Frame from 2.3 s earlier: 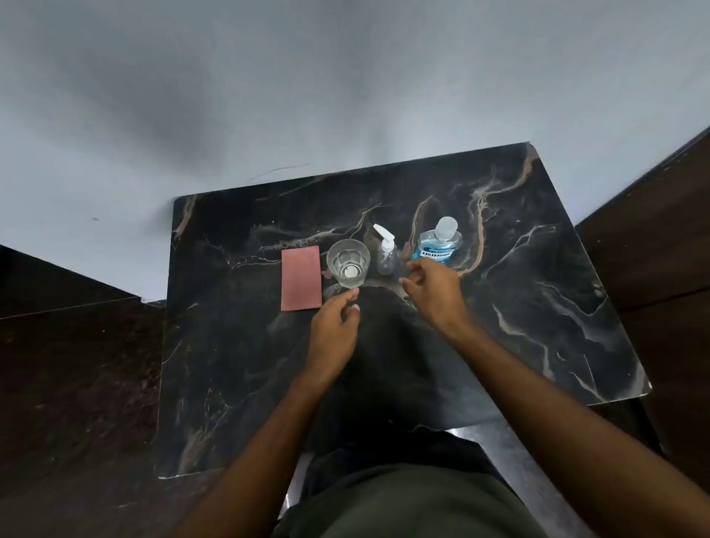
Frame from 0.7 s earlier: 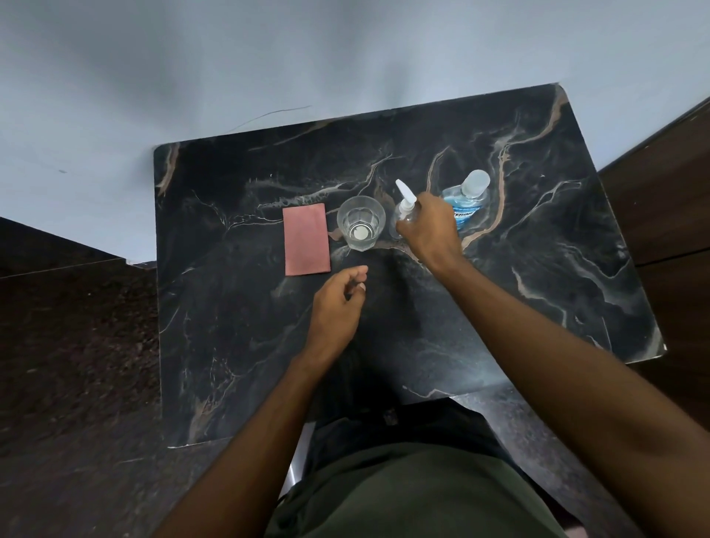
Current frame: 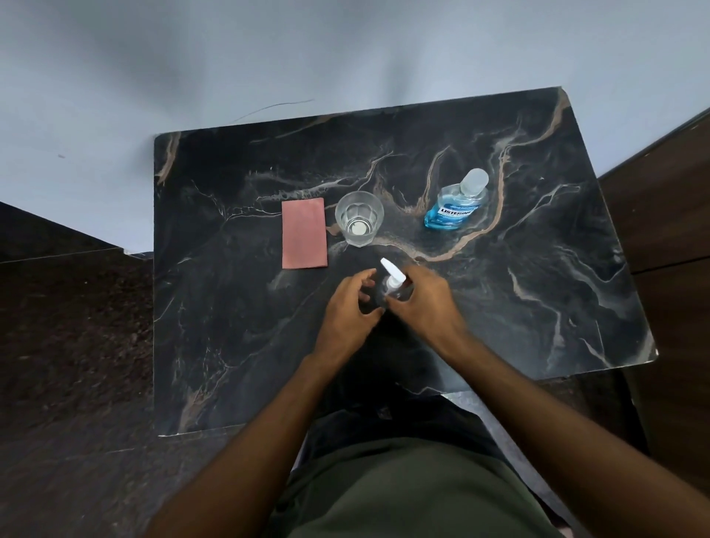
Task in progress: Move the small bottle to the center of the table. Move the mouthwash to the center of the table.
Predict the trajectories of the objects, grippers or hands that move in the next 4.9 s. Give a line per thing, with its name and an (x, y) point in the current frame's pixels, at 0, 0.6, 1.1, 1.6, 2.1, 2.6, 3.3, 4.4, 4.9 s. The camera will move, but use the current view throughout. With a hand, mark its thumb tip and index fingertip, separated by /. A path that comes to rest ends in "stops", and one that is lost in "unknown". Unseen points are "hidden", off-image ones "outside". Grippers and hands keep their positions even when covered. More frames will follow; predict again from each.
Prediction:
small clear plastic bottle: (387, 293) (382, 306) stops
white pump head with tube: (394, 276) (386, 292) stops
blue Listerine mouthwash bottle: (454, 207) (454, 207) (454, 207) (454, 207) (453, 208) (456, 215) (438, 289) (438, 295) (442, 295)
translucent white mouthwash cap: (475, 182) (475, 182) (475, 182) (475, 182) (470, 182) (472, 191) (455, 275) (458, 288) (459, 289)
left hand: (381, 313)/(374, 273) (385, 315)/(380, 295) (389, 330)/(374, 279) (392, 264)/(372, 227) (405, 247)/(398, 212) (418, 255)/(414, 218) (431, 338)/(442, 314) (393, 331)/(370, 282) (397, 327)/(368, 278)
right hand: (388, 299)/(395, 279) (383, 309)/(388, 291) (388, 302)/(409, 267) (465, 210)/(492, 182) (464, 215)/(470, 186) (458, 222)/(469, 195) (444, 303)/(448, 268) (439, 312)/(451, 278) (446, 310)/(463, 267)

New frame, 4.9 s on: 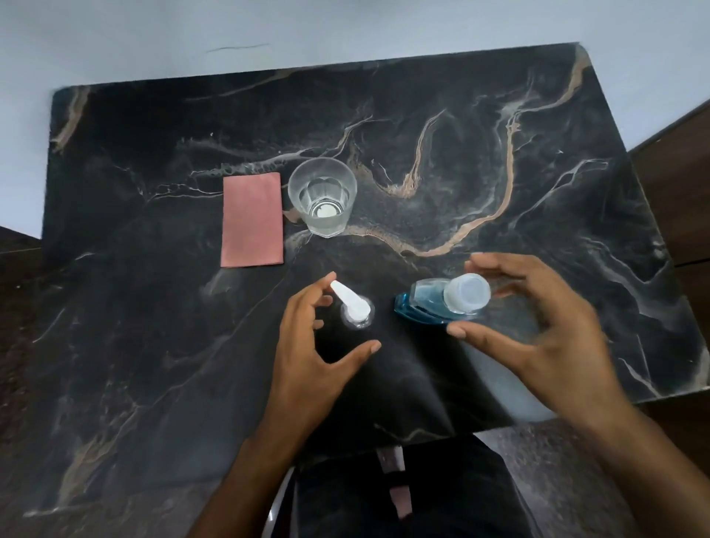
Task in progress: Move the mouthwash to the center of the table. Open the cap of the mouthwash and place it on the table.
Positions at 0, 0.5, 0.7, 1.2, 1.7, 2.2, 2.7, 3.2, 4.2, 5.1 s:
blue Listerine mouthwash bottle: (430, 302) (430, 302) (430, 302) (430, 302) (430, 302) (449, 303) (450, 309) (450, 319) (453, 338) (462, 360)
translucent white mouthwash cap: (467, 294) (467, 294) (463, 304) (468, 306) (470, 307) (467, 300) (473, 315) (472, 306) (471, 289) (495, 319)
left hand: (376, 348)/(334, 278) (391, 351)/(348, 280) (393, 355)/(353, 288) (397, 382)/(351, 355) (500, 340)/(419, 293) (496, 320)/(424, 272) (491, 318)/(423, 270) stops
right hand: (448, 327)/(473, 260) (442, 350)/(434, 324) (440, 323)/(441, 310) (440, 336)/(459, 310) (446, 338)/(468, 310) (444, 327)/(466, 297) (463, 348)/(429, 298) (459, 324)/(448, 317) (457, 316)/(443, 288) (478, 342)/(472, 308)

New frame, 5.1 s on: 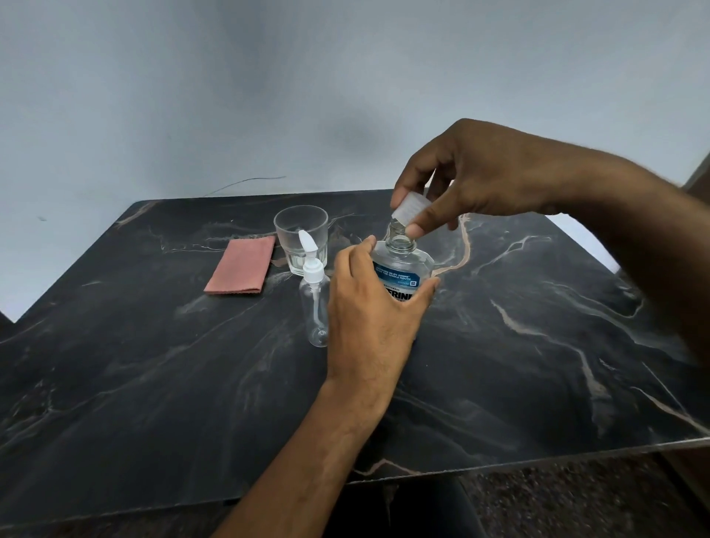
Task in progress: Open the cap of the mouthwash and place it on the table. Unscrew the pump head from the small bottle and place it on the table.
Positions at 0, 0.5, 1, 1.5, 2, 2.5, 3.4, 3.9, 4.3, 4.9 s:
blue Listerine mouthwash bottle: (399, 278) (401, 279) (391, 293) stops
translucent white mouthwash cap: (412, 210) (455, 199) (459, 314) (444, 351) (436, 356) stops
left hand: (438, 275)/(368, 230) (441, 277)/(369, 228) (404, 301)/(353, 250) (344, 311)/(324, 292) (334, 315)/(284, 280) (338, 298)/(303, 267) (338, 296)/(321, 281) (335, 298)/(320, 288) (337, 298)/(318, 278) (339, 298)/(320, 282)
right hand: (403, 236)/(393, 211) (447, 221)/(447, 190) (448, 320)/(454, 301) (431, 358)/(442, 335) (432, 324)/(437, 316) (290, 262)/(320, 265) (298, 283)/(315, 277) (294, 288)/(310, 227) (308, 277)/(312, 221) (302, 282)/(288, 250)

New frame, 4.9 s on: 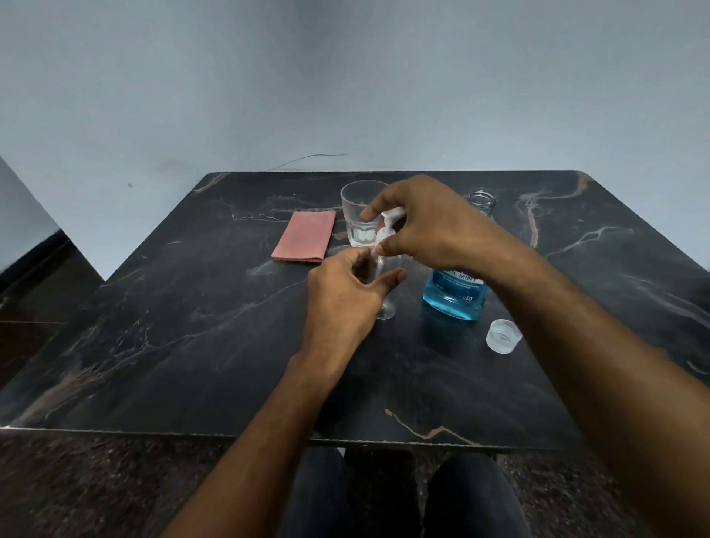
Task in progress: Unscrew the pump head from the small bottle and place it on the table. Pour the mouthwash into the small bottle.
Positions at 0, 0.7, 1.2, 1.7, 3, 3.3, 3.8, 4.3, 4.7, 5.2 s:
small clear plastic bottle: (384, 288) (381, 286) (371, 284) (364, 282) (317, 275) (321, 278) (324, 278) (324, 278) (337, 277) (365, 278)
white pump head with tube: (387, 227) (378, 227) (371, 227) (365, 225) (364, 205) (358, 257) (365, 278) (367, 283) (372, 297) (393, 300)
left hand: (405, 270)/(386, 254) (406, 270)/(379, 248) (395, 266)/(364, 246) (384, 266)/(359, 247) (334, 258)/(322, 256) (335, 260)/(317, 251) (343, 263)/(321, 250) (342, 264)/(324, 251) (353, 264)/(335, 250) (383, 262)/(363, 243)
right hand: (373, 251)/(361, 219) (377, 251)/(357, 229) (351, 232)/(376, 212) (345, 238)/(353, 215) (384, 189)/(392, 176) (370, 260)/(376, 262) (367, 278)/(376, 279) (359, 288)/(376, 284) (372, 270)/(381, 273) (455, 187)/(452, 184)

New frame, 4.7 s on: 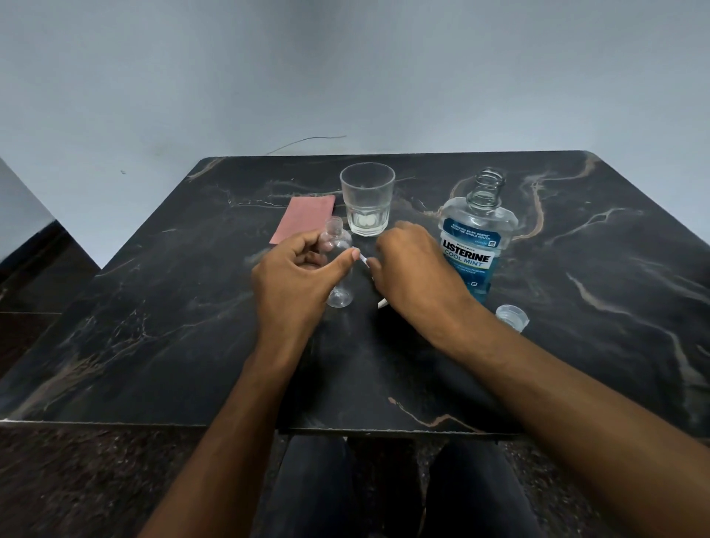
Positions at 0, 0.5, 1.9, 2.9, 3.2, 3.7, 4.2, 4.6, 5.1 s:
small clear plastic bottle: (338, 263) (366, 264) (386, 255) (398, 256) stops
white pump head with tube: (375, 283) (397, 287) stops
blue Listerine mouthwash bottle: (472, 242) (472, 242) (476, 207) (470, 200) (470, 199) (468, 200) (467, 197) (468, 195) (471, 191)
left hand: (355, 250)/(336, 235) (386, 247)/(365, 227) (412, 243)/(381, 211) (425, 248)/(392, 214) (426, 250)/(397, 215) (425, 248)/(395, 214) (424, 248)/(396, 210) (424, 249)/(388, 212) (423, 248)/(388, 212)
right hand: (375, 255)/(384, 259) (462, 166)/(460, 162) (450, 226)/(470, 160) (458, 226)/(443, 176) (461, 224)/(448, 174) (461, 227)/(446, 175) (466, 226)/(445, 173) (471, 226)/(447, 171) (477, 221)/(448, 167)

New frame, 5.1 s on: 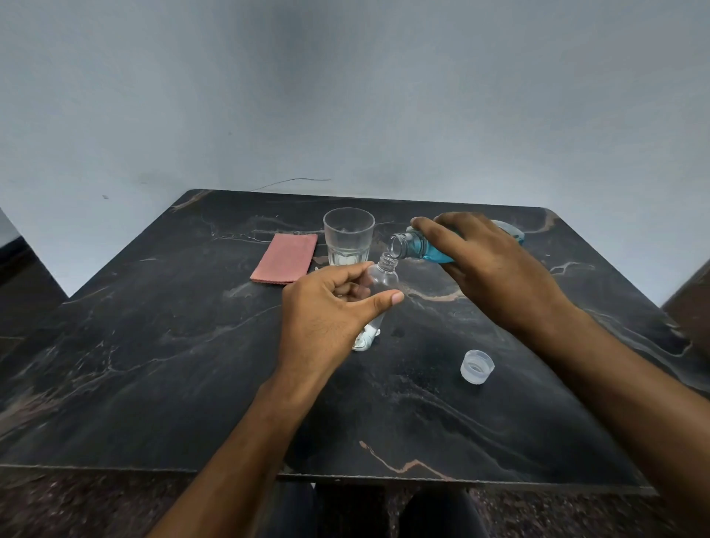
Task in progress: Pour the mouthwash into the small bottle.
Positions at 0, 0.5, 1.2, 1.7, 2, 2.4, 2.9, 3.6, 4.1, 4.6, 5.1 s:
right hand: (447, 270)/(422, 221) (449, 268)/(420, 219) (451, 264)/(420, 216) (451, 263)/(421, 215) (451, 261)/(421, 215) (452, 261)/(421, 213) (452, 259)/(421, 213) (453, 253)/(419, 213) (452, 252)/(419, 211) (453, 255)/(419, 212) (452, 248)/(420, 210)

